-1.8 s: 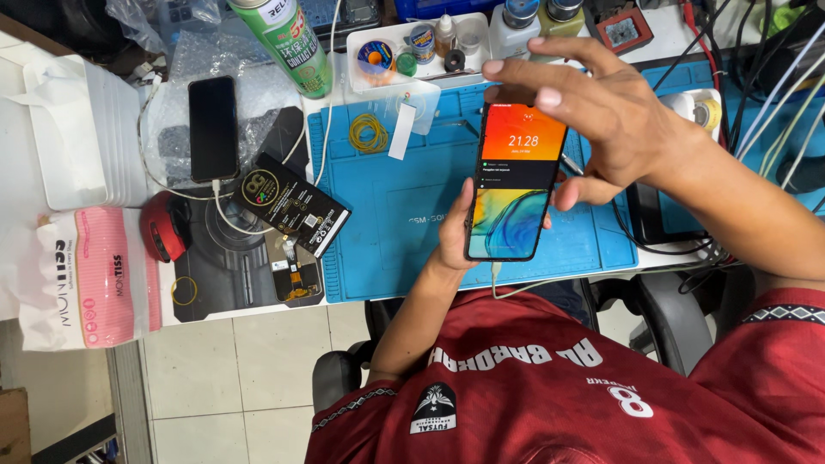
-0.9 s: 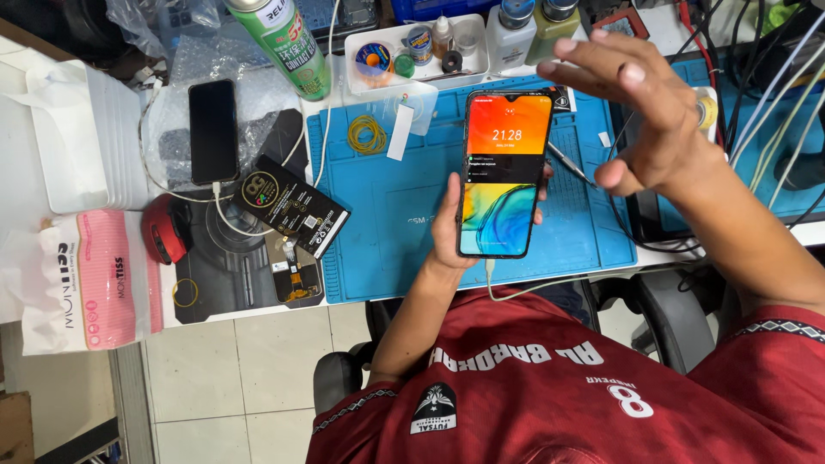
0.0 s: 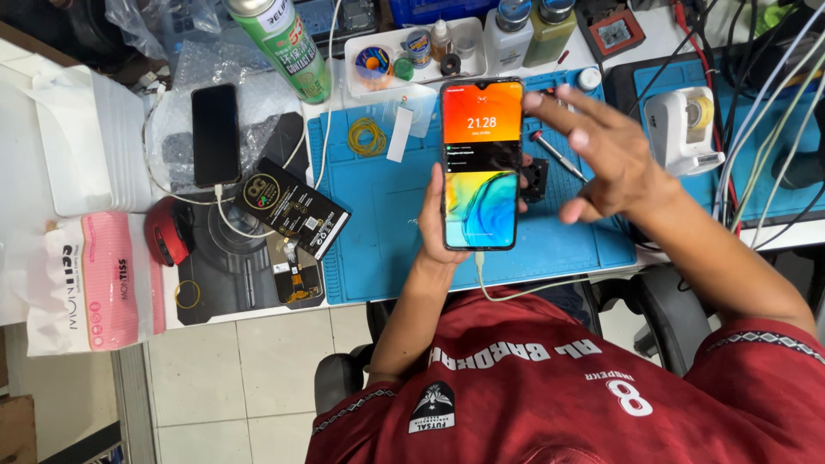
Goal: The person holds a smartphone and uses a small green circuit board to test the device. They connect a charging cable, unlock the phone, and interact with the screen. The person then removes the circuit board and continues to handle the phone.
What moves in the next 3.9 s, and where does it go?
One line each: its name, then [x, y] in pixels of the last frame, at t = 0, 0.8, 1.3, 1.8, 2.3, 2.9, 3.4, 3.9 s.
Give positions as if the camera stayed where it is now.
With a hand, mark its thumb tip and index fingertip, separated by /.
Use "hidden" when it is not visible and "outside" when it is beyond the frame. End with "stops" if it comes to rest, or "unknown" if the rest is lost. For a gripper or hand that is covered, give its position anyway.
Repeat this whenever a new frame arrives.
black smartphone with colorful wallpaper: [481, 165] [489, 161] [493, 165] [495, 163] [510, 167] [491, 164] stops
left hand: [433, 162]/[505, 152] [441, 159]/[505, 149] [443, 161]/[509, 145] [447, 157]/[513, 150] [456, 160]/[528, 148] [443, 163]/[514, 147] [444, 164]/[510, 141] [439, 165]/[506, 144]
right hand: [556, 221]/[573, 129] [556, 256]/[580, 162] [588, 194]/[612, 83] [578, 228]/[583, 137] [600, 180]/[629, 68] [635, 172]/[669, 58] [604, 169]/[620, 56] [575, 180]/[582, 65]

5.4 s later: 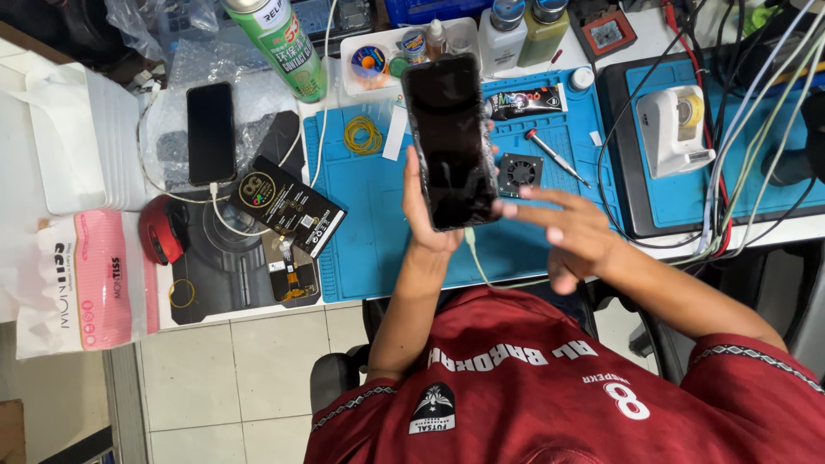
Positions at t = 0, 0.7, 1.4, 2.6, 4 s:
black smartphone with colorful wallpaper: [451, 142] [438, 142] [461, 121] stops
small green and black fan module: [520, 175] [522, 181] [521, 99] [472, 67] [473, 49]
white charging cable: [487, 280] [503, 281] [514, 297] [511, 285] [512, 285]
left hand: [409, 148]/[466, 123] [398, 150]/[449, 115] [424, 119]/[475, 107] [422, 120]/[476, 114] [426, 118]/[477, 113]
right hand: [557, 290]/[547, 221] [519, 205]/[529, 119] [516, 132]/outside [492, 115]/[440, 27] [484, 104]/[445, 6]

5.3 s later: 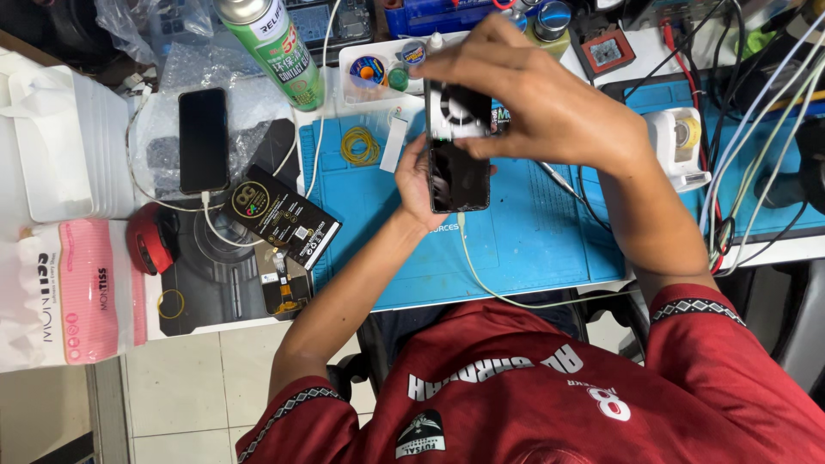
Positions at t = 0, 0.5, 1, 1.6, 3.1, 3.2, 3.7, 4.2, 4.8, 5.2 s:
black smartphone with colorful wallpaper: [459, 147] [459, 144] [458, 149] [469, 184] [460, 180] [460, 178] [447, 172] [439, 168] [472, 182] [458, 172]
small green and black fan module: [459, 108] [460, 97] [459, 116] [518, 148] [484, 187] [486, 187] [473, 164] [464, 157] [494, 166] [480, 161]
white charging cable: [500, 298] [499, 299] [500, 299] [516, 323] [519, 302] [519, 296] [513, 289] [560, 295] [544, 253] [610, 342]
left hand: [422, 134]/[465, 135] [422, 136]/[466, 132] [420, 135]/[468, 132] [435, 176]/[486, 164] [452, 188]/[491, 175] [455, 187]/[489, 176] [445, 181]/[476, 156] [440, 178]/[461, 143] [469, 185]/[499, 163] [460, 184]/[476, 133]
right hand: [472, 153]/[418, 74] [471, 146]/[419, 63] [472, 157]/[418, 76] [509, 182]/[508, 82] [493, 221]/[477, 129] [493, 220]/[476, 128] [495, 233]/[536, 203] [486, 233]/[514, 222] [524, 241]/[557, 228] [608, 303]/[629, 266]

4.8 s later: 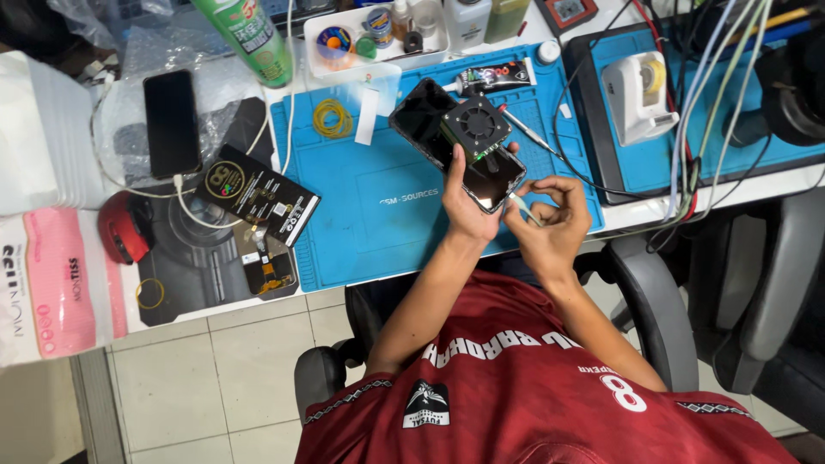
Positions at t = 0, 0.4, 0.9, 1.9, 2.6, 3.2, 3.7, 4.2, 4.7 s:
black smartphone with colorful wallpaper: [455, 146] [439, 132] [447, 120] [445, 121] [458, 136] [462, 143] [460, 137] [463, 138] [461, 130]
small green and black fan module: [476, 128] [461, 118] [479, 122] [494, 101] [507, 78] [530, 60] [542, 64] [555, 61] [578, 46]
white charging cable: [531, 217] [601, 299] [581, 264] stops
left hand: [452, 148]/[480, 124] [442, 142]/[455, 92] [452, 127]/[483, 119] [401, 108]/[466, 108] [425, 116]/[483, 117] [434, 114]/[493, 120] [428, 111]/[489, 108] [431, 116]/[493, 110] [425, 108]/[487, 95]
right hand: [510, 202]/[542, 186] [597, 258]/[615, 219] [486, 164]/[482, 44] [467, 145]/[534, 70] [475, 118]/[550, 38] [493, 102]/[579, 27] [506, 101]/[598, 31] [529, 96]/[614, 22] [557, 79]/[639, 7]

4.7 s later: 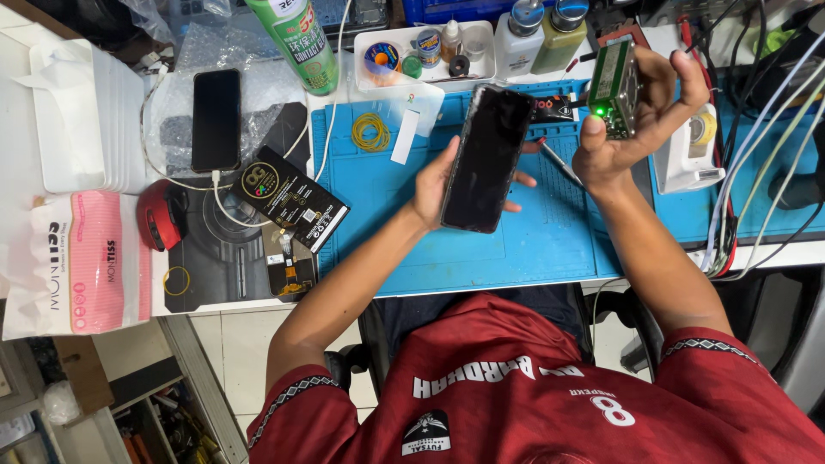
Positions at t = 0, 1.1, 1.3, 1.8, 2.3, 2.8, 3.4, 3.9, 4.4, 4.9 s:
black smartphone with colorful wallpaper: [487, 159] [481, 147] [483, 147] [482, 149] [480, 151] [478, 150] [479, 149] [477, 146] stops
small green and black fan module: [614, 89] [603, 96] [600, 99] stops
left hand: [454, 134]/[516, 127] [445, 127]/[505, 126] [447, 129]/[505, 128] [445, 128]/[506, 125] [443, 128]/[508, 129] [441, 125]/[505, 123] [441, 127]/[504, 124] [437, 127]/[499, 127] stops
right hand: [589, 120]/[680, 57] [576, 125]/[669, 63] [572, 130]/[663, 68] [572, 130]/[663, 67] [570, 126]/[666, 59] [570, 129]/[661, 66] stops

